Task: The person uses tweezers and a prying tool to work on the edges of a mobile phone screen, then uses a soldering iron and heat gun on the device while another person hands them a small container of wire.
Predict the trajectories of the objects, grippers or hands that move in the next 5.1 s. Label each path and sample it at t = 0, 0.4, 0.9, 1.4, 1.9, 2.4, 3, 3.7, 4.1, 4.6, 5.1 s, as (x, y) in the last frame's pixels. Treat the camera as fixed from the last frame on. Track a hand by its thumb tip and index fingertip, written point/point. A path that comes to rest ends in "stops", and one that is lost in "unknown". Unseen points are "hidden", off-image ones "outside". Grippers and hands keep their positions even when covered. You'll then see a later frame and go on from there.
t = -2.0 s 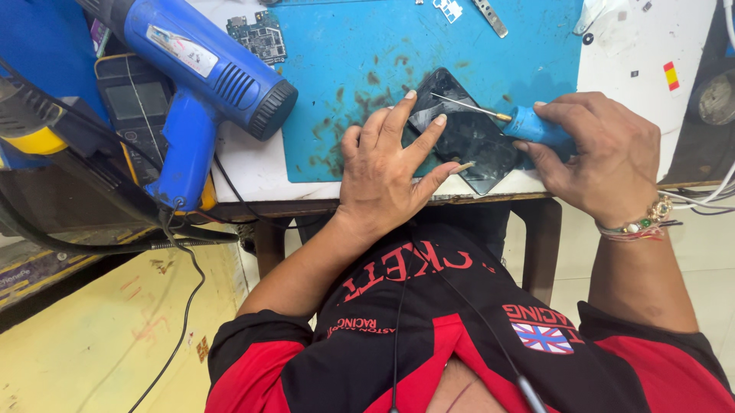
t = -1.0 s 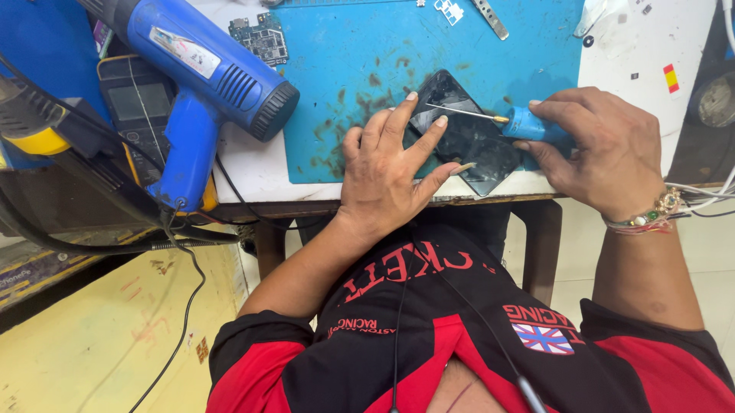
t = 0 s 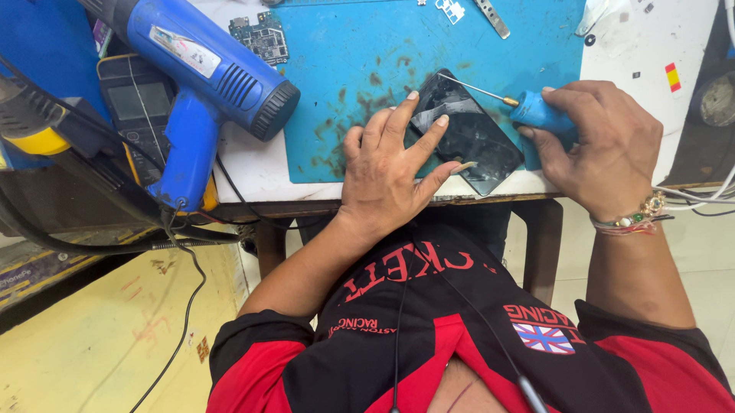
blue electric tool with thin metal rod: (551, 117) (552, 118) (545, 120) (541, 122) (537, 118) (530, 113) (523, 107) (521, 106) (520, 106) (519, 106) (550, 101)
right hand: (527, 132)/(550, 101) (527, 134)/(548, 98) (522, 135)/(540, 98) (520, 138)/(534, 101) (520, 136)/(530, 100) (528, 129)/(526, 96) (527, 124)/(516, 92) (526, 121)/(514, 91) (526, 121)/(513, 91) (527, 119)/(512, 90) (532, 119)/(550, 86)

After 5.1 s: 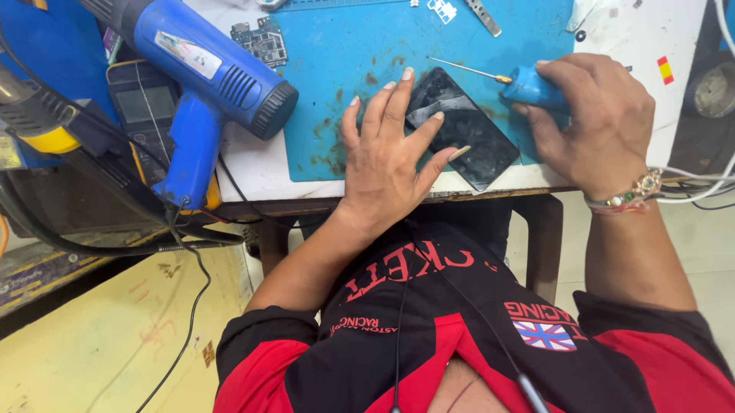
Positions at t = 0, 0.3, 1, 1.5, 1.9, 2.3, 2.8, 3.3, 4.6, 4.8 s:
blue electric tool with thin metal rod: (544, 91) (545, 144) (576, 148) (531, 181) (539, 181) (541, 162) (627, 101) (695, 101) stops
black phone screen: (459, 128) (459, 128) (459, 128) (459, 128) (459, 128) (459, 128) (448, 133) (449, 122) (450, 109) (450, 109)
clear wire spool with blue label: hidden hidden hidden hidden hidden hidden (613, 23) (606, 25) (457, 134) (473, 134)
left hand: (452, 152)/(436, 118) (442, 160)/(442, 143) (400, 171)/(390, 164) (422, 191)/(418, 173) (407, 191)/(390, 186) (443, 196)/(414, 134) (485, 201)/(424, 107) (451, 192)/(428, 95) (436, 149)/(442, 115) (442, 146)/(451, 118)
right hand: (527, 109)/(543, 75) (531, 161)/(539, 123) (542, 164)/(563, 127) (506, 199)/(517, 162) (521, 194)/(535, 159) (515, 170)/(532, 140) (596, 111)/(636, 83) (644, 45)/(622, 28) (509, 83)/(517, 74) (504, 90)/(508, 78)

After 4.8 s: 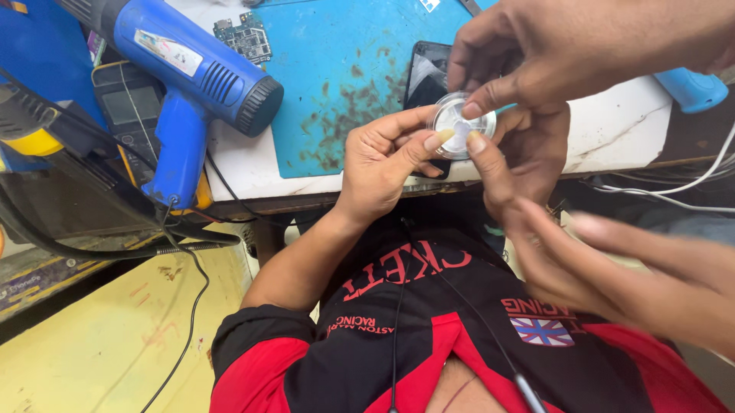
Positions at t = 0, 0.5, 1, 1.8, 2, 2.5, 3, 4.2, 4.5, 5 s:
clear wire spool with blue label: (463, 124) (462, 123) (435, 106) (413, 132) (415, 127) (428, 119) (419, 104) (438, 102) (434, 114) (502, 214)
left hand: (431, 137)/(440, 108) (430, 124)/(442, 103) (411, 119)/(412, 94) (413, 125)/(410, 86) (410, 112)/(416, 73) (417, 94)/(446, 78) (415, 105)/(392, 59) (426, 102)/(416, 59) (416, 100)/(439, 74) (462, 119)/(464, 85)
right hand: (492, 77)/(496, 65) (492, 111)/(491, 94) (475, 112)/(475, 85) (457, 156)/(472, 138) (455, 158)/(479, 131) (459, 152)/(491, 124) (447, 139)/(490, 109) (462, 121)/(506, 100) (488, 106)/(539, 91) (493, 55)/(541, 45)

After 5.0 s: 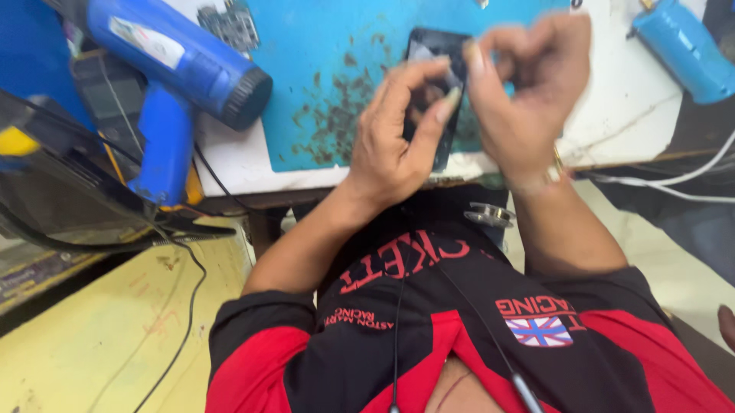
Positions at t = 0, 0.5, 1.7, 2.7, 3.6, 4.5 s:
clear wire spool with blue label: (489, 215) hidden (466, 156) (437, 122) (413, 112) (425, 110)
left hand: (445, 117)/(445, 81) (453, 203)/(449, 186) (464, 172)/(470, 130) (420, 136)/(424, 111) (391, 122)/(405, 100) (408, 132)/(407, 102)
right hand: (475, 47)/(525, 35) (504, 166)/(547, 145) (508, 161)/(536, 147) (490, 108)/(514, 90) (505, 112)/(551, 88) (472, 107)/(517, 80)

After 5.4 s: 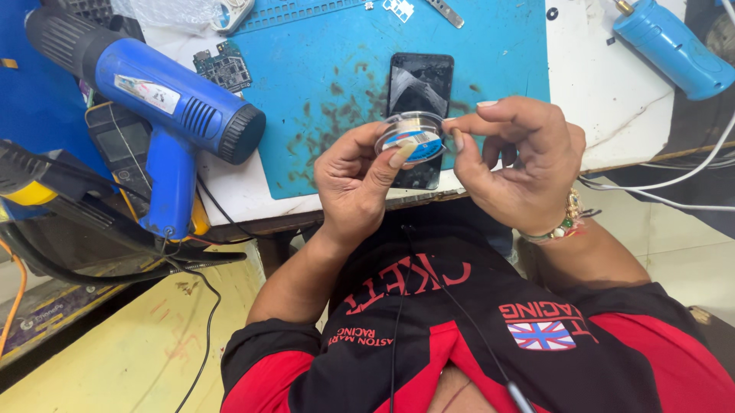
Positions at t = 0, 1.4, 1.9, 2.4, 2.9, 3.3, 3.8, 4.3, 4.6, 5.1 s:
clear wire spool with blue label: (413, 139) (393, 116) (426, 236) (419, 142) (577, 78) (539, 111) (520, 75) (530, 84) (547, 61) (476, 54)
left hand: (398, 155)/(398, 129) (364, 118)/(374, 103) (435, 206)/(452, 207) (332, 142)/(357, 134) (356, 186)/(357, 204) (304, 95)/(321, 113) (341, 90)/(357, 50) (350, 119)/(356, 85) (354, 135)/(363, 100) (322, 200)/(327, 175)
right hand: (458, 134)/(489, 102) (493, 143)/(511, 125) (615, 43)/(621, 35) (448, 149)/(454, 127) (564, 103)/(559, 87) (517, 122)/(556, 91) (505, 87)/(537, 65) (512, 94)/(542, 67) (525, 70)/(564, 42) (473, 68)/(493, 42)

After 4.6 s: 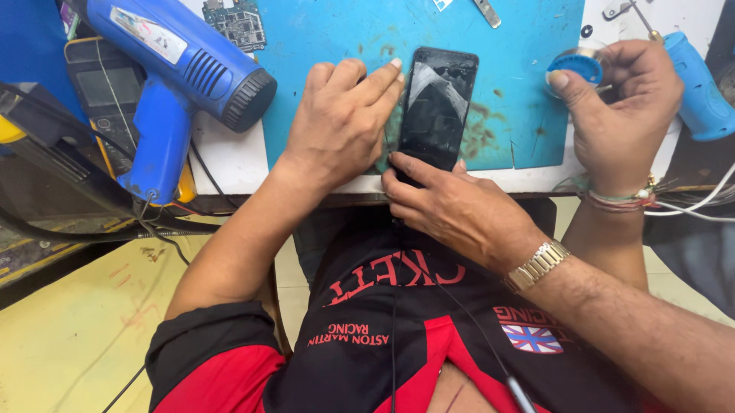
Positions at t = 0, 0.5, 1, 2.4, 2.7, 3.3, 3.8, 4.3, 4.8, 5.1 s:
clear wire spool with blue label: (575, 70) (513, 52) (613, 57) (581, 52) (642, 65) (560, 58) (607, 62) (555, 53) (548, 60) (548, 60)
left hand: (381, 110)/(397, 76) (337, 170)/(347, 145) (383, 130)/(392, 100) (365, 163)/(373, 136) (396, 130)/(412, 95) (360, 177)/(359, 153) (388, 155)/(392, 132) (345, 199)/(345, 178) (234, 230)/(244, 239) (220, 166)/(166, 131)
right hand: (554, 75)/(594, 55) (507, 64)/(532, 42) (594, 77)/(627, 54) (575, 67)/(600, 55) (623, 84)/(662, 64) (541, 70)/(547, 55) (472, 147)/(417, 140) (483, 135)/(419, 151) (479, 140)/(414, 147) (479, 135)/(417, 137)

